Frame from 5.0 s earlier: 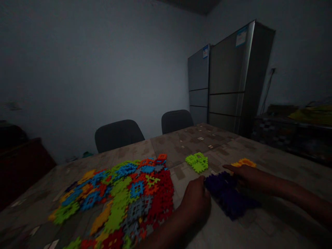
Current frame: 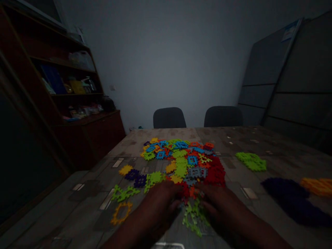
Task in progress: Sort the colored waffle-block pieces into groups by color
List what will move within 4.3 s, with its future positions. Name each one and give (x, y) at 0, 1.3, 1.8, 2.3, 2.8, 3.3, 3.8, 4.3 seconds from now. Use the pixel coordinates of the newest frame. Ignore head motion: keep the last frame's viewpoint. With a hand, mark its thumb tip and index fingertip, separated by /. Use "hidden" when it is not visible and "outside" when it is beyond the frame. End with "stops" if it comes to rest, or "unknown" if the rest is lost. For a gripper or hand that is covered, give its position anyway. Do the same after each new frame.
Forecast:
lime green triangle waffle piece: (192, 221) (192, 221) (192, 221) (191, 215) (200, 225) (197, 218) (198, 234) (203, 233)
lime green triangle waffle piece: (199, 210) (202, 223) hidden hidden hidden (209, 208) (215, 209) (215, 202)
left hand: (174, 198)/(181, 192) (150, 176)/(155, 170) (155, 179)/(159, 175) (167, 182)/(171, 179) (197, 240)/(205, 211) (192, 237)/(194, 224) outside/(206, 239) (190, 233)/(193, 223)
right hand: (204, 204)/(191, 194) (214, 238)/(197, 220) (200, 242)/(182, 217) (199, 216)/(190, 216) (215, 245)/(194, 205) (220, 214)/(214, 219) (223, 213)/(209, 199) (224, 207)/(207, 195)

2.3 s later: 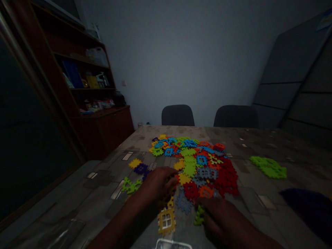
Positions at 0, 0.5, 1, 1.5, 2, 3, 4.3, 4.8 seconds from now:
lime green triangle waffle piece: (199, 216) (209, 225) (209, 218) (213, 235) (233, 238) stops
lime green triangle waffle piece: hidden hidden (219, 211) (225, 212) (226, 206) hidden hidden hidden
lime green triangle waffle piece: hidden hidden hidden hidden (170, 181) (170, 181) (173, 176) (180, 182)
left hand: (175, 179)/(179, 177) (205, 242)/(214, 214) (200, 238)/(202, 225) outside/(215, 243) (199, 235)/(201, 224) (164, 179)/(166, 173) (165, 184)/(172, 170) (175, 185)/(180, 172)
right hand: (208, 218)/(198, 216) outside/(201, 206) (231, 219)/(225, 223) (234, 218)/(218, 202) (236, 213)/(217, 197) (214, 223)/(208, 223) outside/(199, 231) (234, 230)/(216, 224)

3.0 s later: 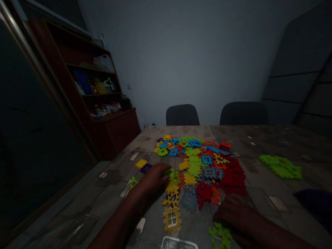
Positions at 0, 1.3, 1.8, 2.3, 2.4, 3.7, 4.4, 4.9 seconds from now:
lime green triangle waffle piece: (175, 179) (177, 176) (184, 181) (204, 213) (207, 212) (229, 231) (225, 236) (226, 234)
left hand: (169, 178)/(172, 173) (170, 183)/(177, 170) (180, 185)/(185, 172) (193, 216)/(204, 211) (196, 220)/(205, 212) (193, 186)/(195, 186) (162, 169)/(164, 163) (168, 181)/(171, 169)
right hand: (221, 224)/(214, 224) outside/(205, 231) (242, 231)/(222, 225) (233, 230)/(216, 219) (230, 226)/(217, 220) (234, 227)/(229, 228) (218, 226)/(216, 229) (218, 230)/(220, 228)

